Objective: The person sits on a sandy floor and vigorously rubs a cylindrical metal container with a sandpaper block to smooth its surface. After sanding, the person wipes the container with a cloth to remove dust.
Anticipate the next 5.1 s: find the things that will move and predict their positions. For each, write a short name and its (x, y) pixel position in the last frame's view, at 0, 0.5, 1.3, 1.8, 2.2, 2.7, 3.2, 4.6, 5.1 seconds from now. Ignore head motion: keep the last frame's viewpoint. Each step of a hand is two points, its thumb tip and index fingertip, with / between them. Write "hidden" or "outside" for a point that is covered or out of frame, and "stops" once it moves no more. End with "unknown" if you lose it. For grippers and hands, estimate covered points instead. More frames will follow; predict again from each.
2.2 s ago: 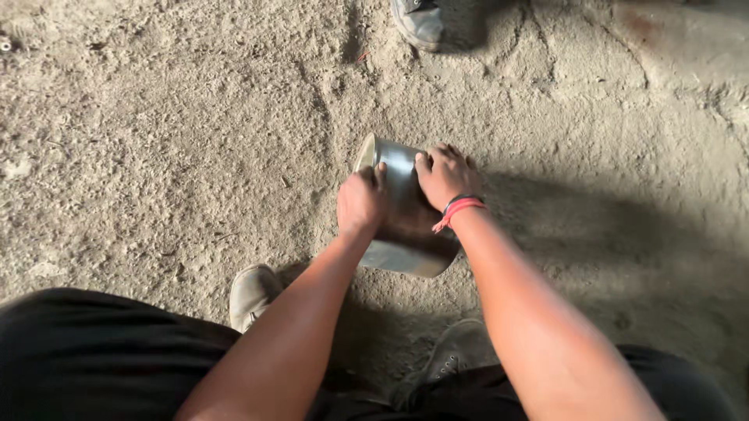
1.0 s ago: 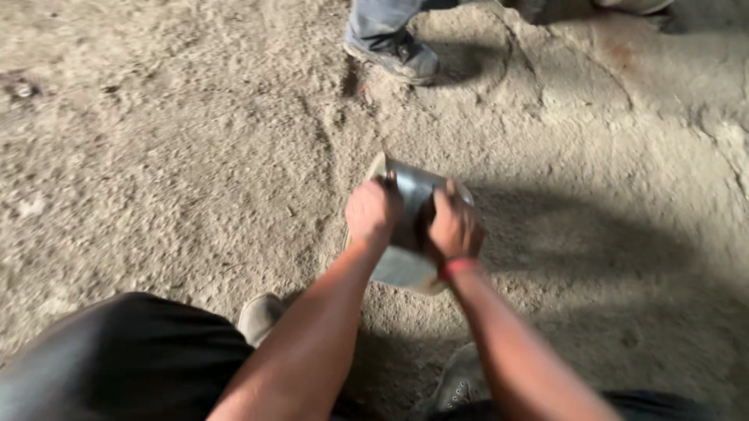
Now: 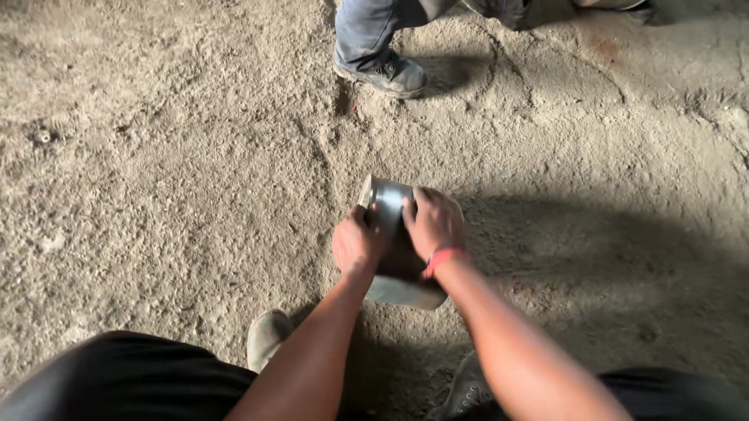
left hand: (376, 206)/(369, 221) (383, 203)/(375, 215) (378, 211)/(375, 225) (366, 180)/(351, 192) (373, 204)/(371, 215) (364, 188)/(368, 210) (362, 191)/(368, 208) (366, 193)/(371, 216) (364, 191)/(366, 211)
right hand: (408, 202)/(416, 190) (415, 204)/(429, 196) (419, 201)/(428, 198) (406, 267)/(422, 236) (412, 217)/(418, 203) (424, 215)/(424, 194) (414, 207)/(413, 192) (429, 204)/(442, 189) (425, 211)/(435, 198)

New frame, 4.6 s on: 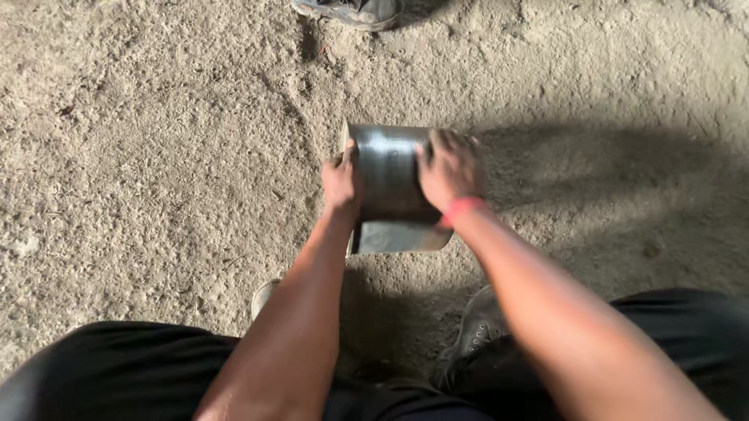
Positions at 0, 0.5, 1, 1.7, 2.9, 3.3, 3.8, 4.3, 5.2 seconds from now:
left hand: (350, 143)/(359, 168) (347, 142)/(354, 164) (347, 136)/(354, 162) (354, 135)/(356, 152) (337, 131)/(340, 154) (341, 134)/(350, 157) (342, 133)/(348, 159) (344, 128)/(349, 153) (350, 128)/(352, 154)
right hand: (419, 146)/(431, 126) (415, 154)/(425, 137) (421, 152)/(429, 138) (370, 206)/(381, 172) (411, 182)/(430, 150) (397, 211)/(406, 171) (404, 215)/(413, 175) (396, 213)/(410, 172) (367, 213)/(379, 170)

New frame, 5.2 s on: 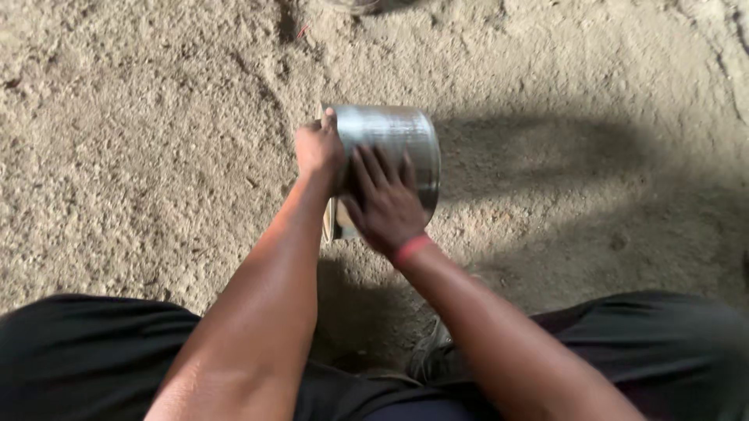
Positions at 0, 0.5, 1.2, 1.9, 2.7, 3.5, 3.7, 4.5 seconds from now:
cylindrical metal container: (383, 171) (380, 171) (376, 169) (378, 170) (379, 166) (397, 178) (407, 180) (403, 187)
left hand: (330, 107)/(332, 134) (326, 105)/(327, 129) (330, 109)/(332, 132) (323, 103)/(325, 124) (330, 105)/(327, 121) (362, 147)/(314, 134) (365, 167)/(324, 157) (360, 178)/(330, 181)
right hand: (347, 192)/(360, 148) (362, 194)/(364, 153) (404, 158)/(419, 125) (358, 198)/(368, 156) (337, 204)/(344, 162) (404, 173)/(435, 135) (400, 183)/(429, 140) (400, 190)/(430, 148)

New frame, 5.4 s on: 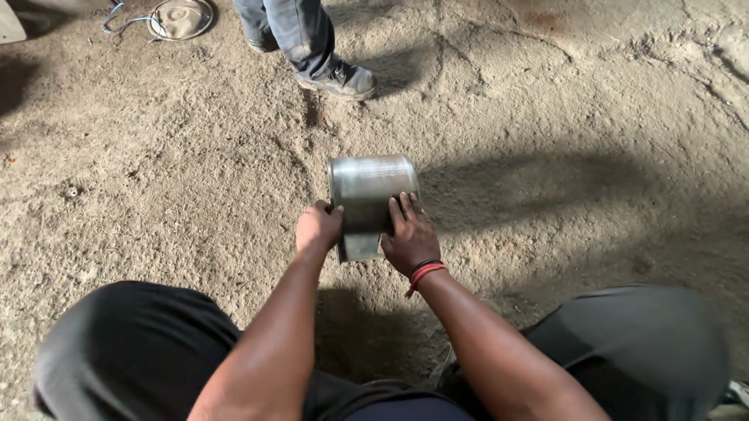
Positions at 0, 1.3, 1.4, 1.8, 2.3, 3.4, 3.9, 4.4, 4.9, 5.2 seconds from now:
left hand: (340, 208)/(329, 210) (334, 192)/(314, 191) (324, 176)/(301, 179) (235, 119)/(217, 128) (257, 119)/(270, 118) (391, 157)/(413, 173) (406, 155)/(423, 157) (314, 153)/(319, 172) (295, 165)/(293, 199) (319, 166)/(309, 169)
right hand: (383, 236)/(395, 198) (470, 152)/(425, 150) (486, 146)/(436, 142) (579, 130)/(541, 144) (567, 110)/(540, 102) (445, 163)/(432, 161) (437, 164)/(402, 171) (408, 174)/(431, 162) (488, 124)/(513, 117) outside

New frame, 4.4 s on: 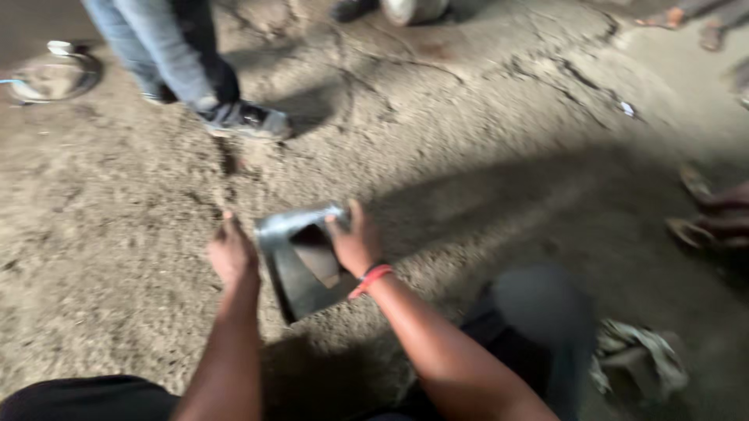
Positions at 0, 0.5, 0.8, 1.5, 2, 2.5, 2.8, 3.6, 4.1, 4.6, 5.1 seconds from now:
off-white cloth rag: (638, 358) (638, 358) (638, 358) (636, 311) (673, 342) (619, 309) (605, 328) (359, 272) (316, 185) (336, 99) (325, 137)
left hand: (230, 211)/(240, 229) (214, 224)/(217, 261) (238, 224)/(227, 227) (322, 223)/(316, 212) (349, 221)/(346, 205) (437, 280)/(433, 228) (430, 295)/(409, 251) (327, 228)/(356, 218) (353, 157)/(354, 138) (291, 135)/(294, 126) (347, 183)/(321, 158)
right hand: (332, 215)/(354, 199) (394, 158)/(417, 148) (615, 189)/(610, 181) (619, 313)/(643, 315) (650, 310)/(649, 310) (611, 285)/(603, 260) (592, 243)/(580, 219) (300, 317)/(338, 245) (345, 147)/(343, 147) (378, 67)/(353, 83) (312, 113)/(309, 115)

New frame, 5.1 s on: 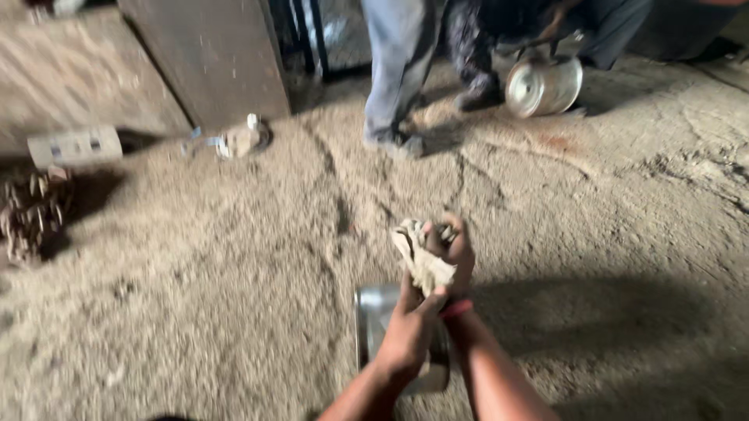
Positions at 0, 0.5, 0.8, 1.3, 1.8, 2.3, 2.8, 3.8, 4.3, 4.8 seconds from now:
off-white cloth rag: (424, 255) (349, 252) (340, 255) (455, 291) (362, 254) (462, 285) (401, 289) (373, 315) (452, 301) (459, 268)
left hand: (440, 290)/(419, 256) (358, 249)/(357, 241) (341, 259)/(352, 249) (456, 306)/(457, 289) (346, 261)/(363, 250) (466, 319)/(470, 302) (393, 272)/(403, 288) (352, 256)/(402, 255) (316, 247)/(403, 220) (389, 260)/(445, 253)
right hand: (416, 220)/(414, 217) (373, 271)/(358, 254) (409, 252)/(339, 247) (456, 245)/(447, 246) (348, 307)/(351, 253) (513, 205)/(494, 193) (407, 271)/(403, 268) (350, 310)/(361, 295) (455, 253)/(436, 249) (477, 226)/(434, 224)

